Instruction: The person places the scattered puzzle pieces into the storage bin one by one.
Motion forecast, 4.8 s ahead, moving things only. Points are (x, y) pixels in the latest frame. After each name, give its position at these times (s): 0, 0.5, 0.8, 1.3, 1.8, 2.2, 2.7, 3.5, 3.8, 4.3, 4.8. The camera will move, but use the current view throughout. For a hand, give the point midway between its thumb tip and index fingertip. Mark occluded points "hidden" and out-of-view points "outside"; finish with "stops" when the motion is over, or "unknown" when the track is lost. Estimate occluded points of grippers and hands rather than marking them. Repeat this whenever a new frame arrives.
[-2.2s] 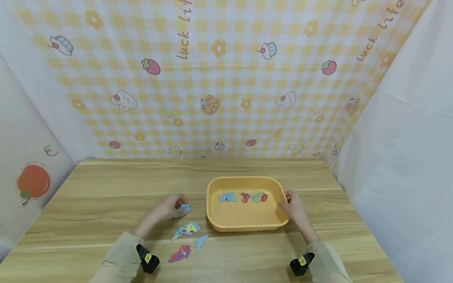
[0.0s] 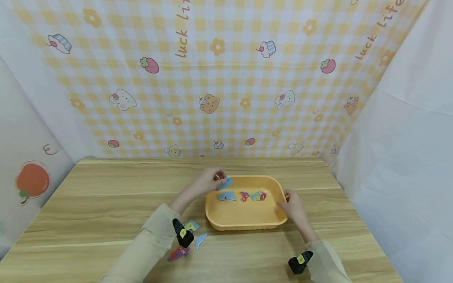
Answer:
light blue rounded puzzle piece: (226, 183) (238, 188) (244, 190) (252, 195) (257, 196) (259, 202) (262, 204) stops
left hand: (224, 182) (236, 187) (242, 189) (249, 194) (254, 195) (256, 199) (260, 201) (260, 203) (258, 202) (258, 203) (257, 198)

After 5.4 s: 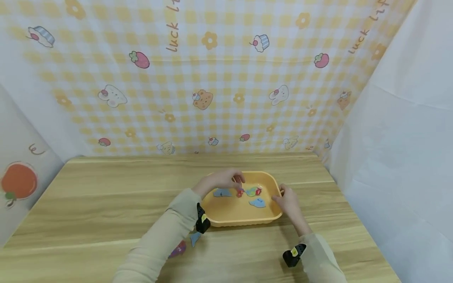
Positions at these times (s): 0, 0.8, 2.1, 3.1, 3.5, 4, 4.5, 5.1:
left hand: (240, 187) (210, 180) (181, 223) (179, 227) (178, 227) (177, 226) stops

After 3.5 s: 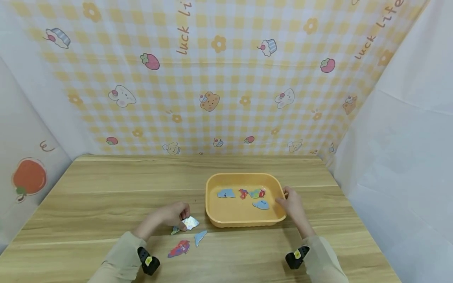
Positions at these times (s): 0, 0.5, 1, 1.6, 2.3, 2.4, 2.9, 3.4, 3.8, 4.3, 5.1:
blue and yellow puzzle piece: (188, 224) (187, 223) (186, 223) (185, 222) (185, 214) (184, 212) (191, 200) (207, 192) (219, 189) (225, 187) (228, 192)
left hand: (184, 226) (182, 225) (180, 224) (181, 223) (181, 212) (181, 210) (186, 198) (203, 189) (214, 187) (221, 185) (225, 190)

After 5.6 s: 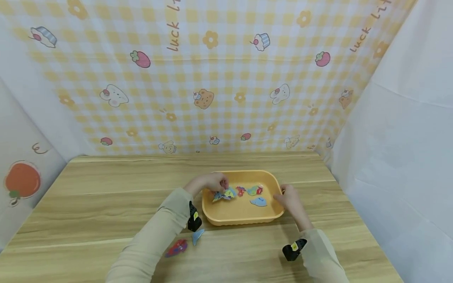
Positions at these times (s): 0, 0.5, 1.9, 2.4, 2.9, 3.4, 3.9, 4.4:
blue and yellow puzzle piece: (225, 195) (227, 201) (226, 203) stops
left hand: (223, 192) (224, 198) (223, 200) (224, 197) (223, 186) (211, 184) (196, 194) (195, 217)

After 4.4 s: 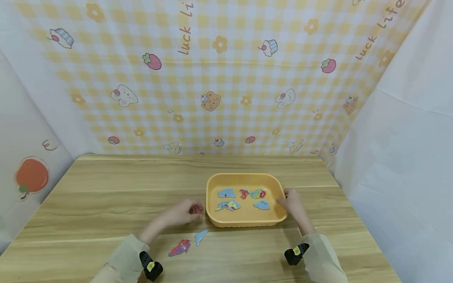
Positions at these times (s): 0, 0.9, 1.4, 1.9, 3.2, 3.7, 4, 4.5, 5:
light blue triangular puzzle piece: (200, 236) (201, 235) (204, 236) (206, 238) (234, 231) (245, 211) (247, 209) (250, 207) (253, 207)
left hand: (200, 216) (197, 242) (199, 243) (203, 245) (229, 234) (243, 212) (245, 208) (248, 206) (251, 206)

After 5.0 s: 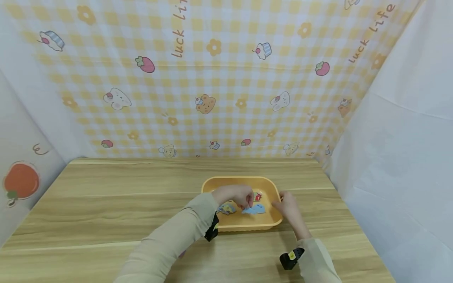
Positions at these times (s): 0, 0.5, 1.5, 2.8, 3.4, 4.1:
left hand: (246, 209) (246, 211) (242, 214) (225, 202) (191, 223) (177, 250)

